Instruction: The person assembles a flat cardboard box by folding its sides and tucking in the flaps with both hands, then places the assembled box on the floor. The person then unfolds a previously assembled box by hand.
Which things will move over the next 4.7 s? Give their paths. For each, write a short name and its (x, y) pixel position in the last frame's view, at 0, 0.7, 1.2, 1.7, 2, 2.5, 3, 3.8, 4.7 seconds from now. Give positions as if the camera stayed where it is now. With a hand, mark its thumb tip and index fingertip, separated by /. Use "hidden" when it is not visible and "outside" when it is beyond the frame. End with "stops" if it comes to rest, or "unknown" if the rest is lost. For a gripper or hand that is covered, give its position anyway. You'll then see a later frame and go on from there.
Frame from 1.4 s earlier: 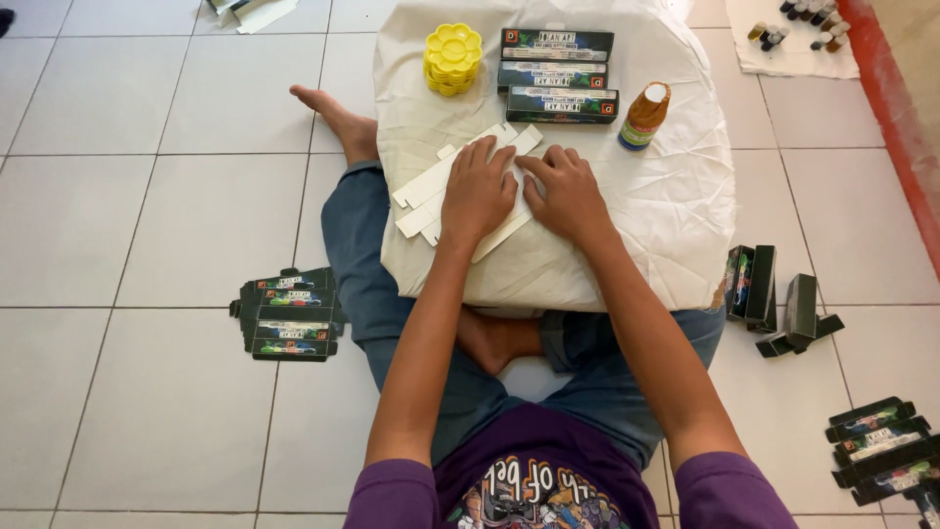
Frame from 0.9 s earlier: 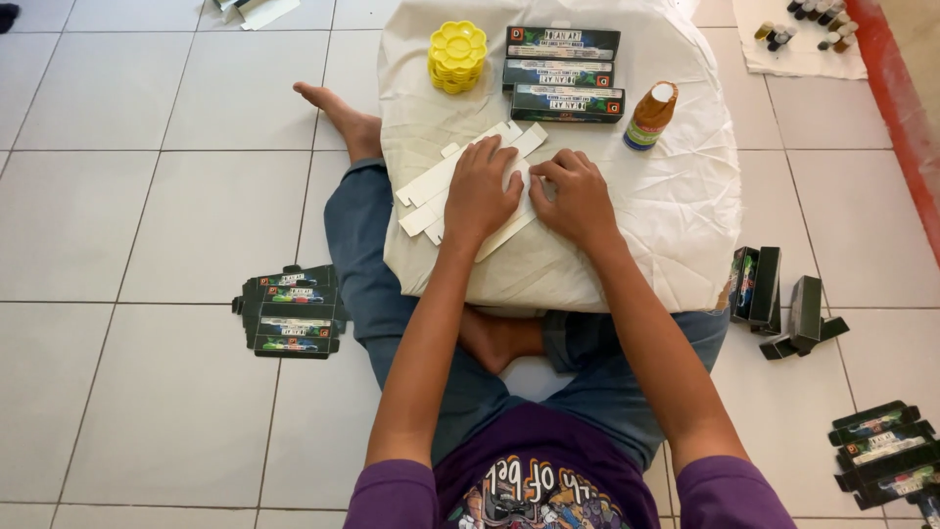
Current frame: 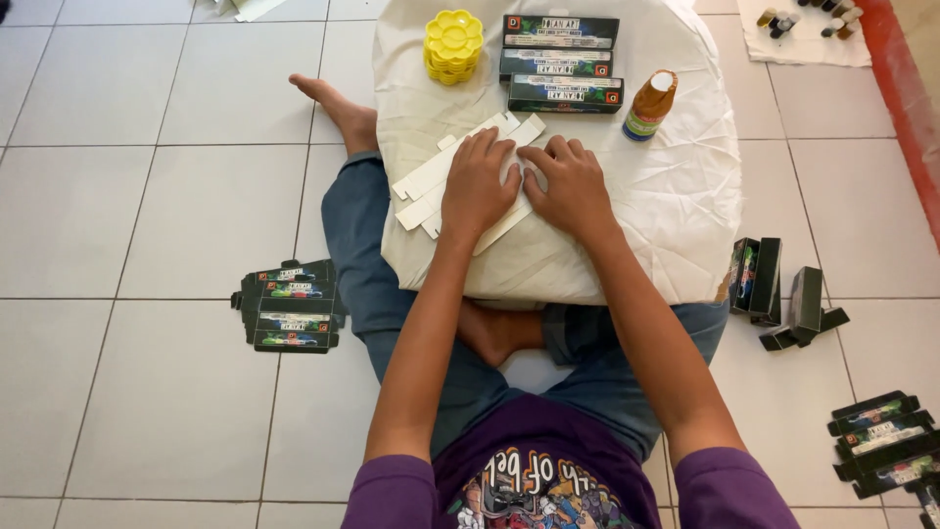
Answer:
left hand: (516, 168)/(513, 145) (515, 168)/(511, 146) (515, 168)/(510, 146) (516, 167)/(510, 147) (515, 168)/(509, 146) (516, 167)/(510, 147) (520, 168)/(516, 136) (524, 168)/(518, 133) (519, 187)/(516, 165)
right hand: (527, 171)/(522, 153) (526, 172)/(528, 161) (531, 168)/(535, 167) (528, 171)/(533, 167) (525, 171)/(523, 156) (533, 161)/(538, 167) (531, 166)/(527, 146) (542, 158)/(533, 146) (552, 152)/(553, 141)

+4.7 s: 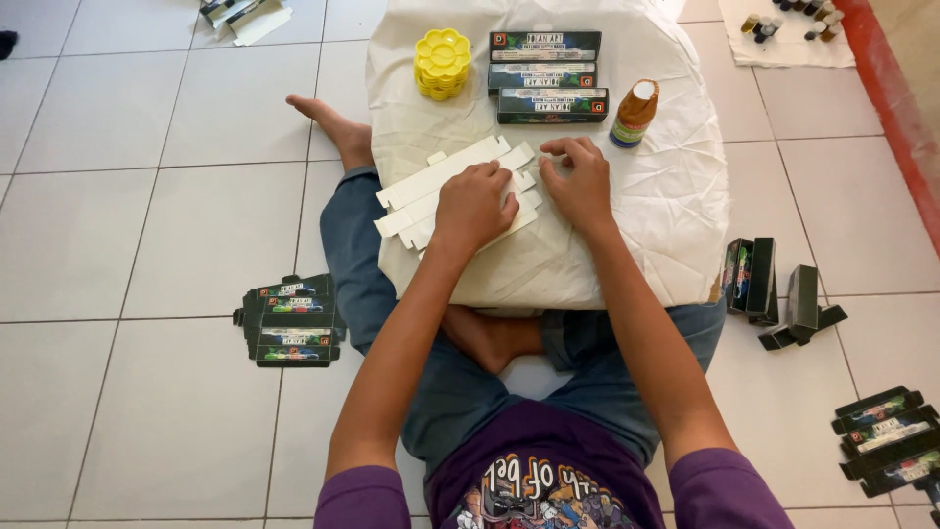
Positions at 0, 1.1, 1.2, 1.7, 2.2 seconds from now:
left hand: (512, 196)/(508, 174) (513, 177)/(514, 166) stops
right hand: (543, 161)/(544, 150) (538, 167)/(535, 162) (540, 165)/(534, 161) (539, 168)/(531, 167) (539, 170)/(532, 171)

